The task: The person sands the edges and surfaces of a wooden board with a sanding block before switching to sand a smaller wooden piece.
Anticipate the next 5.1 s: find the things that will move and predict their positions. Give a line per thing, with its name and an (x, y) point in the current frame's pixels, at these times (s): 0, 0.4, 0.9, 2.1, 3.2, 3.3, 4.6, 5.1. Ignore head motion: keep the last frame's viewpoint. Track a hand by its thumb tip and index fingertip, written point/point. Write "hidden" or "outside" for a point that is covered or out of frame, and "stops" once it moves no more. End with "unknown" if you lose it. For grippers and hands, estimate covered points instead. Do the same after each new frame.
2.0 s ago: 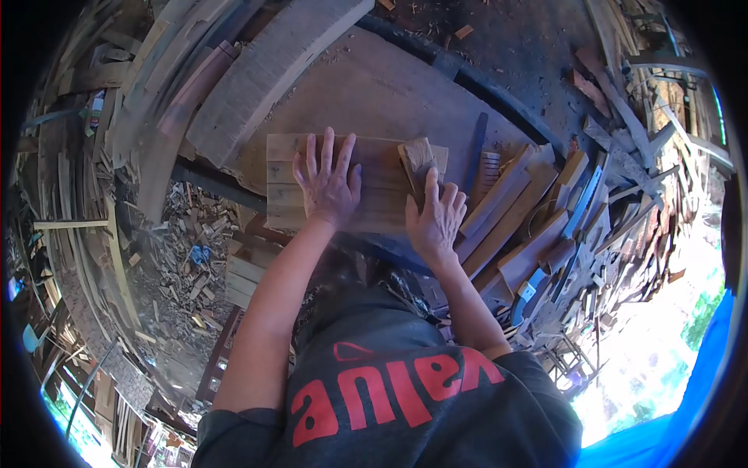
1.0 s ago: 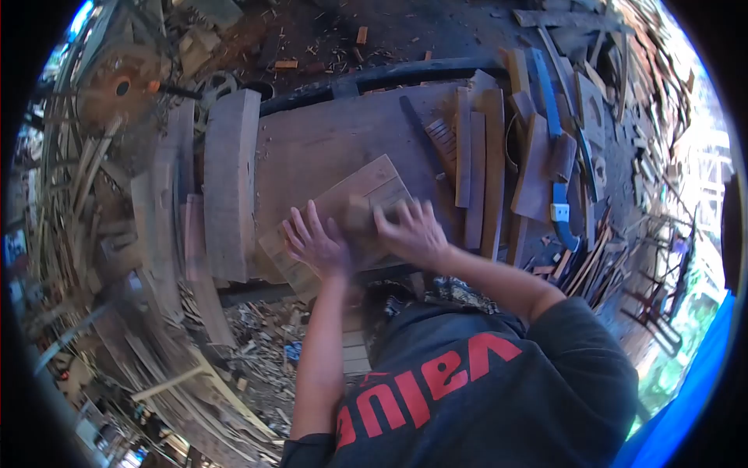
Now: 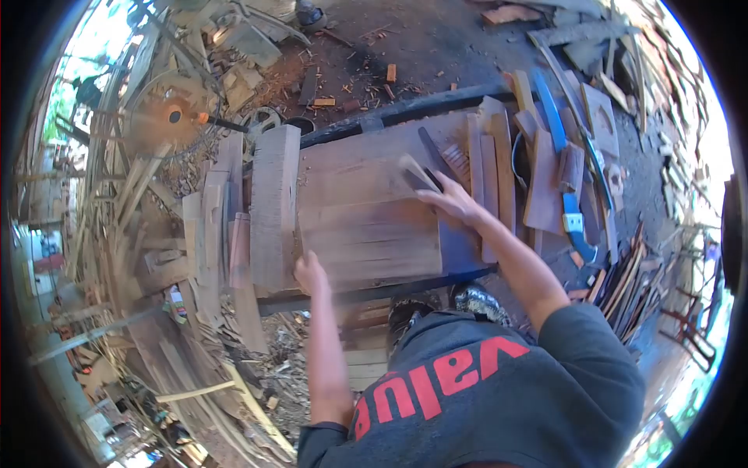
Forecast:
slatted wooden board: (370, 242) (391, 204) (386, 205) (364, 202) (380, 206) stops
wooden sanding block wrapped in sandpaper: (422, 180) (460, 223) (422, 219) (407, 210) (394, 200) (382, 184) (321, 182) (313, 184)
left hand: (310, 251)/(310, 254) (336, 174)/(322, 168) (370, 214)/(362, 223) (402, 201)/(390, 183) (366, 203)/(365, 216) (368, 205)/(366, 220) (417, 267)/(391, 256) (420, 267)/(391, 262)
right hand: (419, 195)/(423, 182) (452, 226)/(455, 218) (429, 235)/(419, 206) (411, 231)/(404, 201) (396, 213)/(386, 185) (386, 201)/(379, 174) (323, 189)/(312, 166) (314, 191)/(303, 168)

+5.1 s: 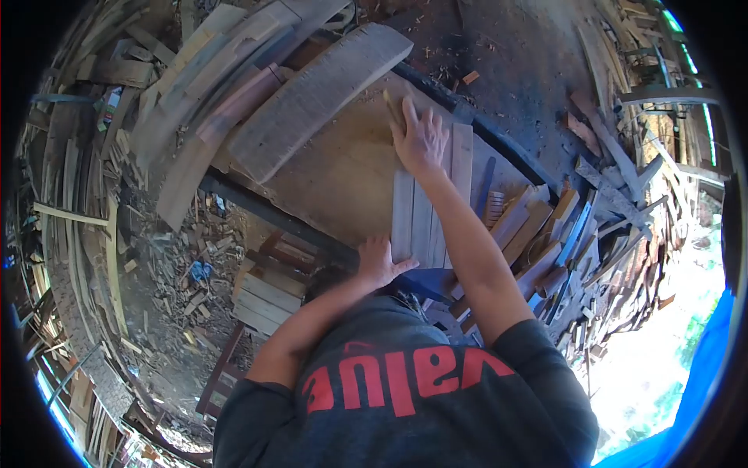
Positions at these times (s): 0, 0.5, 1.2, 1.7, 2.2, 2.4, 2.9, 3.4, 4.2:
slatted wooden board: (430, 195) (431, 196) (425, 193) (425, 196) (418, 198) (416, 189) (420, 189) (417, 187) (406, 196)
wooden sanding block wrapped in sandpaper: (400, 119) (408, 124) (437, 182) (461, 157) (462, 127) (456, 192) (460, 189) (454, 192) (494, 206)
left hand: (415, 266)/(386, 238) (413, 266)/(387, 237) (416, 244)/(391, 226) (421, 181)/(394, 176) (416, 159)/(388, 161) (413, 159)/(387, 162) (418, 160)/(389, 161) (415, 161)/(388, 165) (401, 162)/(374, 153)
right hand: (394, 125)/(407, 98) (403, 139)/(416, 111) (432, 198)/(445, 170) (453, 169)/(470, 148) (453, 136)/(467, 118) (447, 205)/(462, 183) (448, 206)/(465, 181) (447, 209)/(460, 186) (511, 200)/(486, 190)

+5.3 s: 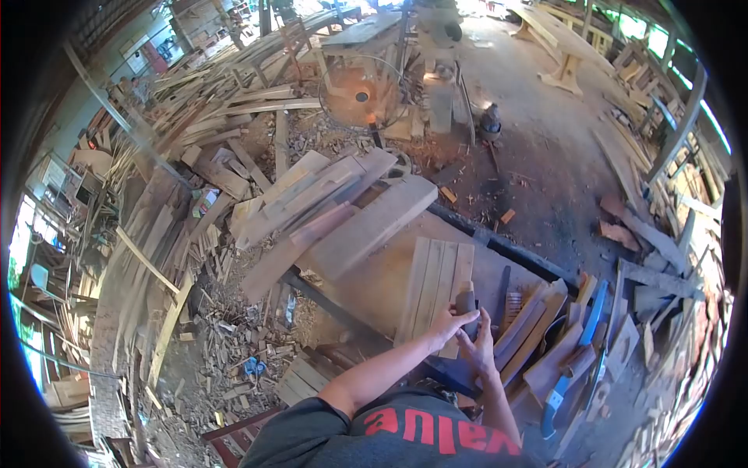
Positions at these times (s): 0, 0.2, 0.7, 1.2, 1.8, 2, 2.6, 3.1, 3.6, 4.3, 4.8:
wooden sanding block wrapped in sandpaper: (466, 311) (465, 314) (464, 325) (471, 322) (477, 317) (476, 315) (477, 308) (474, 326) (479, 323) (466, 332) (467, 321)
left hand: (475, 312)/(468, 308) (470, 311)/(464, 313) (467, 323)/(469, 316) (469, 317)/(471, 317) (477, 310)/(476, 304) (478, 310)/(475, 301) (480, 309)/(472, 300) (479, 321)/(477, 313) (466, 317)/(475, 304) (458, 330)/(468, 309) (459, 324)/(466, 303)
right hand: (456, 332)/(482, 310) (462, 332)/(474, 315) (456, 342)/(468, 316) (472, 329)/(464, 325) (494, 313)/(474, 315) (496, 308)/(491, 306) (488, 309)/(499, 303) (493, 319)/(479, 314) (497, 317)/(479, 309) (489, 314)/(452, 326) (450, 352)/(478, 319)

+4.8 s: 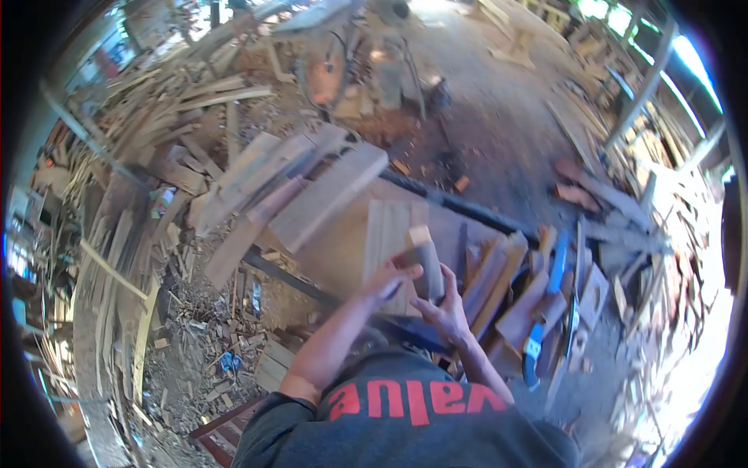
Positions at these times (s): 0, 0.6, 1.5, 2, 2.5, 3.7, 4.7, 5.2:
wooden sanding block wrapped in sandpaper: (427, 268) (431, 276) (443, 258) (440, 267) (436, 272) (413, 214) (408, 214) (406, 214)
left hand: (419, 270)/(424, 251) (416, 262)/(429, 263) (443, 267)/(439, 256) (438, 254)/(443, 245) (434, 261)/(439, 250) (383, 259)/(369, 244) stops
right hand: (414, 300)/(438, 265) (457, 266)/(413, 277) (453, 262)/(435, 268) (457, 257)/(428, 268) (458, 260)/(425, 273) (405, 222)/(422, 214) stops

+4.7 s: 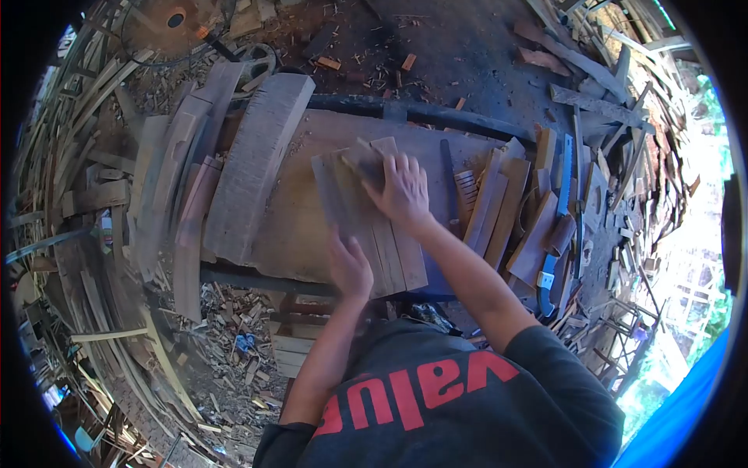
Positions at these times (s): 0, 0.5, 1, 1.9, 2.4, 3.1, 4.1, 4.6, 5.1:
wooden sanding block wrapped in sandpaper: (372, 168) (369, 170) (387, 228) (391, 246) (391, 245) (385, 217) (367, 147) stops
right hand: (369, 185)/(388, 165) (370, 187)/(388, 163) (389, 245)/(405, 223) (398, 267)/(409, 237) (396, 264)/(407, 236) (390, 236)/(404, 215) (363, 161)/(383, 134) stops

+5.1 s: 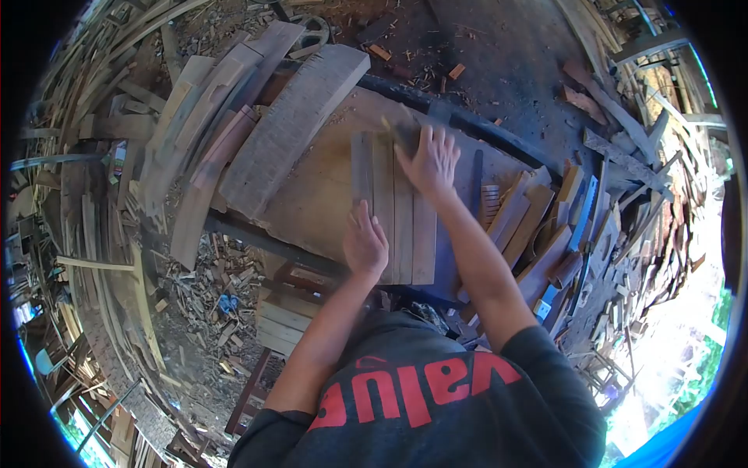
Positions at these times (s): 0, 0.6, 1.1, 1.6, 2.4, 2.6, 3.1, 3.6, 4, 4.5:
wooden sanding block wrapped in sandpaper: (406, 136) (408, 139) (407, 138) (407, 138) (405, 214) (409, 142) (406, 145) (411, 136) (410, 168) (410, 163)
right hand: (400, 150)/(424, 131) (403, 156)/(427, 136) (400, 158)/(425, 136) (402, 152)/(425, 130) (408, 233)/(428, 207) (402, 159)/(429, 134) (400, 161)/(428, 137) (402, 155)/(429, 133) (405, 182)/(432, 159) (405, 176)/(433, 150)

